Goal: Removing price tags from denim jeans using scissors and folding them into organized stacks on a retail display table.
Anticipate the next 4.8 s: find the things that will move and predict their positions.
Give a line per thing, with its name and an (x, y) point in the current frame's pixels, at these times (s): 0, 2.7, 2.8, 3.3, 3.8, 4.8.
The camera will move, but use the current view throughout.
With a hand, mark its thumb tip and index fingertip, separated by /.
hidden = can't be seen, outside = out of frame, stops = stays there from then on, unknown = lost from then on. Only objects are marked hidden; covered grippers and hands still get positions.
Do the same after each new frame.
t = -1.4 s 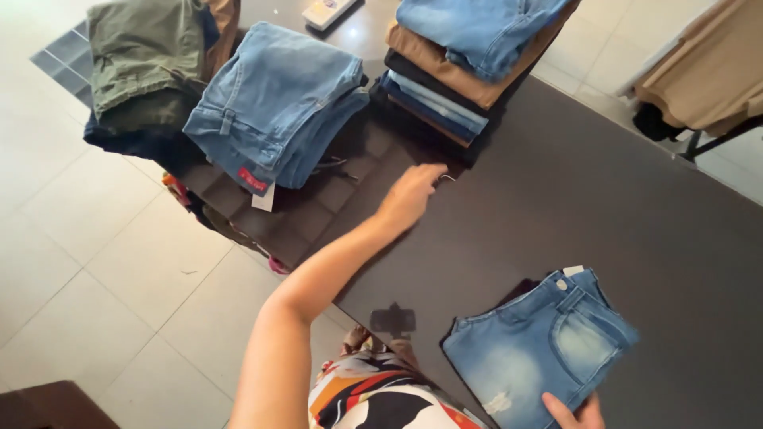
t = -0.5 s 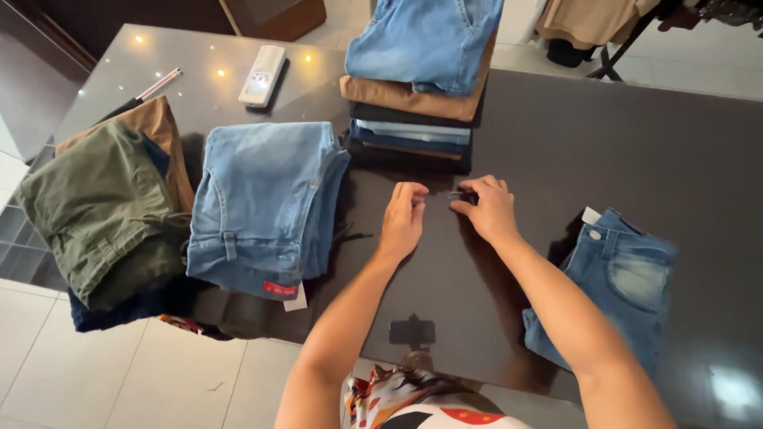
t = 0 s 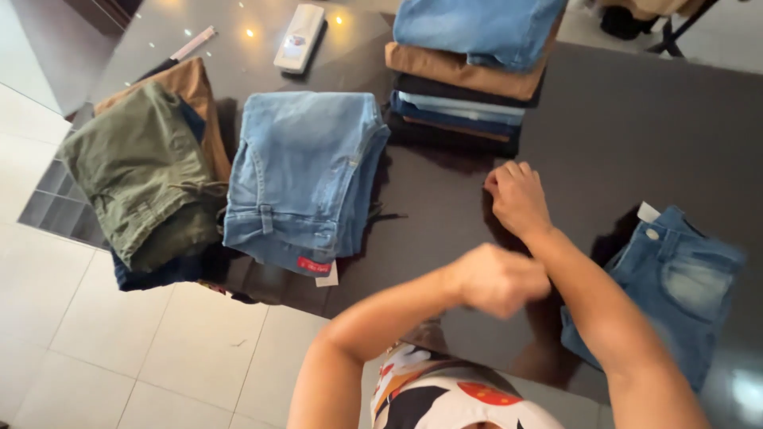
faded ripped blue jeans: (674, 292) (629, 269) (646, 291) (644, 273) stops
tall stack of folded pants: (467, 69) (467, 69) (467, 69) (467, 69) (467, 69) (588, 30)
left hand: (524, 285)/(536, 290) (621, 301)/(621, 277) (633, 304)/(648, 283) (610, 281)/(618, 262) (431, 131)/(404, 90) (487, 147)/(483, 101)
right hand: (483, 185)/(492, 188) outside outside (755, 271)/(744, 231) (561, 110)/(560, 95) (608, 115)/(593, 116)

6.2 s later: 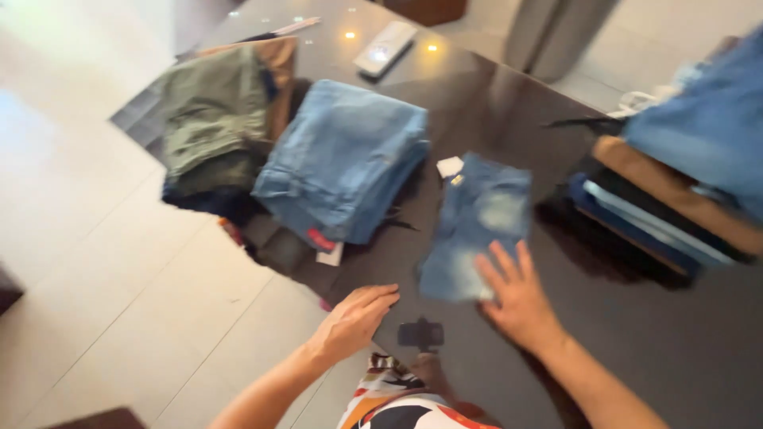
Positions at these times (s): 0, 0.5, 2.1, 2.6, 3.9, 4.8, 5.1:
faded ripped blue jeans: (477, 229) (503, 92) (502, 119) stops
light blue cargo jogger jeans: (340, 161) (340, 161) outside outside (645, 425) (546, 419) (556, 423)
left hand: (383, 309)/(397, 298) (304, 289)/(312, 276) (712, 337)/(732, 329) (585, 357)/(602, 355) (599, 320)/(632, 314) (437, 246)/(443, 230) (493, 323)/(485, 244)
right hand: (483, 303)/(478, 261) (471, 153)/(478, 116) outside (630, 412)/(641, 397) outside outside outside

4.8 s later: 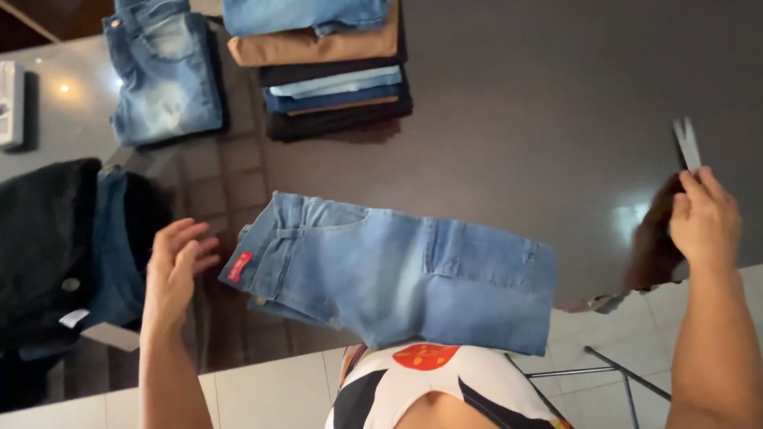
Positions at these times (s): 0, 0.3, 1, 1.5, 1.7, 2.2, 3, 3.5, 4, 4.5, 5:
light blue cargo jogger jeans: (399, 276) (406, 273) (396, 217) (393, 220) (388, 216) (442, 201) (454, 202) (429, 210) (431, 215) (426, 206) (370, 223)
left hand: (191, 243)/(190, 224) (292, 257)/(231, 203) (185, 246)/(219, 252) (272, 289)/(285, 282) (355, 286)/(369, 262) (253, 288)/(260, 247) (188, 258)/(221, 240) (235, 311)/(273, 282) (272, 302)/(272, 291) (320, 269)/(301, 228) (245, 316)/(196, 297)
right hand: (685, 196)/(683, 171) (699, 193)/(712, 169) (591, 223)/(601, 207) (498, 252)/(505, 208) (438, 241)/(427, 206) (698, 156)/(681, 155) (761, 131)/(732, 122) (649, 160)/(655, 153) (635, 175)/(651, 167) (607, 151)/(629, 153) (432, 240)/(410, 211)

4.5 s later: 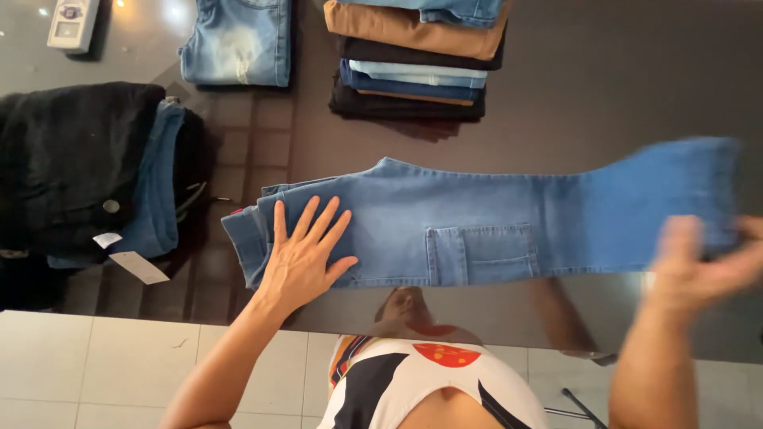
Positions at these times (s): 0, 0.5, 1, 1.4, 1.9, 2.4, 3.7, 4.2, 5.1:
light blue cargo jogger jeans: (477, 224) (415, 225) (411, 233) (528, 233) (514, 248) (354, 244) (224, 23) stops
black pants with white tag: (74, 167) (74, 167) (74, 167) (74, 167) (74, 167) (74, 167) (74, 167) (16, 172) (344, 216)
left hand: (355, 258)/(347, 213) (270, 284)/(227, 253) (323, 261)/(309, 238) (521, 228)/(541, 208) (452, 327)/(494, 261) (289, 266)/(286, 255) (40, 252)/(29, 233) (122, 334)/(110, 323) (395, 293)/(382, 263)
right hand: (683, 218)/(704, 226) (473, 259)/(460, 225) (488, 282)/(471, 243) (604, 250)/(581, 238) (568, 306)/(561, 292) (386, 261)/(382, 232) (160, 151)/(117, 108) (45, 172)/(50, 159) (402, 249)/(391, 226)

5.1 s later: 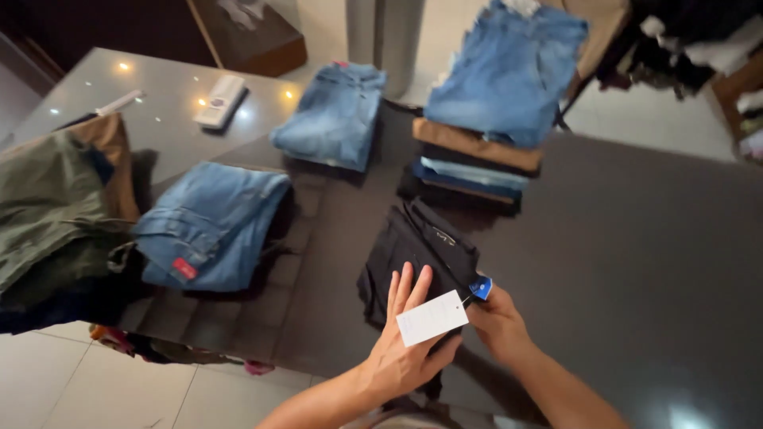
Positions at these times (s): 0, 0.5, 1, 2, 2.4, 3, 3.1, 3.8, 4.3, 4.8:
black pants with white tag: (417, 268) (457, 290) (508, 340) (511, 317) (509, 298) (467, 295) (465, 295) (465, 297) (460, 294) (508, 296)
left hand: (459, 336)/(455, 305) (505, 369)/(515, 348) (477, 290)/(478, 306) (414, 329)/(377, 266) (374, 317)/(340, 261) (370, 315)/(371, 286) (369, 315)/(371, 287) (370, 319)/(369, 292) stops
right hand: (460, 304)/(452, 284) (513, 326)/(508, 318) (551, 299)/(552, 279) (534, 354)/(571, 317) (639, 331)/(678, 312) (543, 338)/(541, 322) (533, 335)/(531, 323) (465, 366)/(463, 373) (582, 336)/(568, 343) (488, 289)/(489, 288)

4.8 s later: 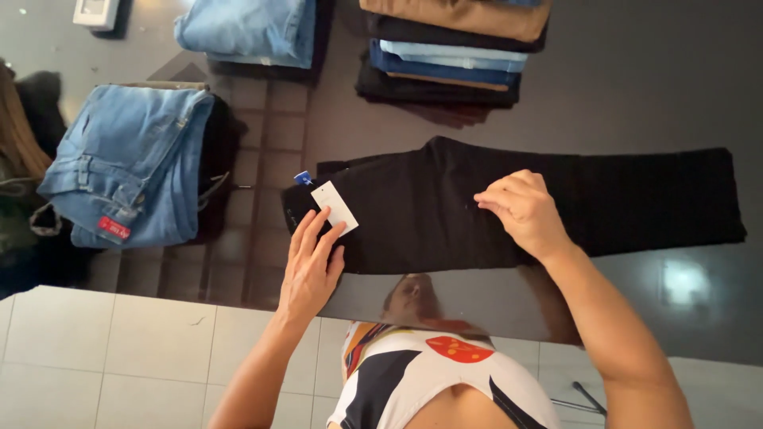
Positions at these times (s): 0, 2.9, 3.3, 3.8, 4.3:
black pants with white tag: (501, 209) (541, 198) (547, 202) (516, 204) (510, 198)
left hand: (338, 245)/(341, 224) (380, 242)/(370, 242) (362, 249)/(345, 231) (338, 247)/(324, 232) (311, 235)/(323, 234)
right hand: (478, 202)/(479, 200) outside (756, 175)/outside (715, 190)/(746, 180) (716, 187)/(734, 184)

